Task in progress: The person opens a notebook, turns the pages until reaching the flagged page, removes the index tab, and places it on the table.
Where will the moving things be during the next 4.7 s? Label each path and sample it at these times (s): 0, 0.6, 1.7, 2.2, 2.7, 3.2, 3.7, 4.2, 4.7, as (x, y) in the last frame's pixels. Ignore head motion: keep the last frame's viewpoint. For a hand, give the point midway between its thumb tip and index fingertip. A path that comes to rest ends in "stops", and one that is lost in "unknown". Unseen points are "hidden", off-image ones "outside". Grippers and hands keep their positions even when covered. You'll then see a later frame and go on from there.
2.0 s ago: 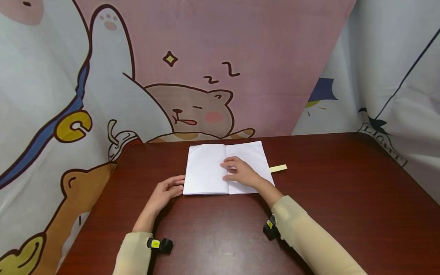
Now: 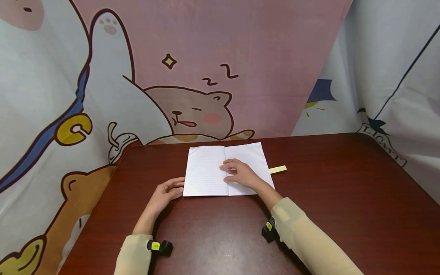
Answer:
right hand: (227, 175) (233, 167) (254, 157) (262, 154) (268, 155) stops

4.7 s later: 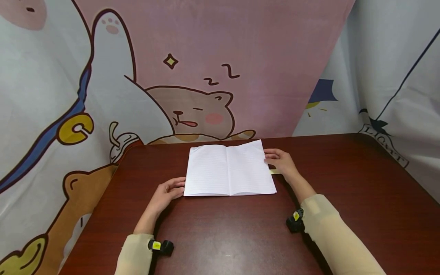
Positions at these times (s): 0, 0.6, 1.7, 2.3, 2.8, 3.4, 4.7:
white lined notebook page: (249, 167) (247, 166) (242, 168) (228, 167) (209, 168) (207, 171) (207, 171)
right hand: (270, 155) (265, 151) (246, 156) (239, 165) (231, 171) (228, 174) (251, 159)

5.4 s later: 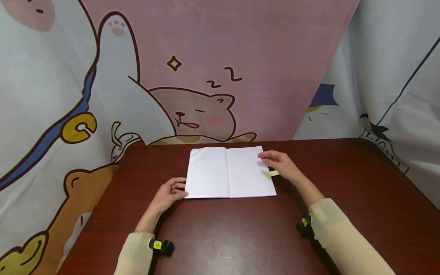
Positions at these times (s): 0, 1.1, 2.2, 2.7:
left hand: (191, 186) (191, 186) (198, 177) (229, 176)
right hand: (265, 159) (276, 167) (277, 170) (277, 171)

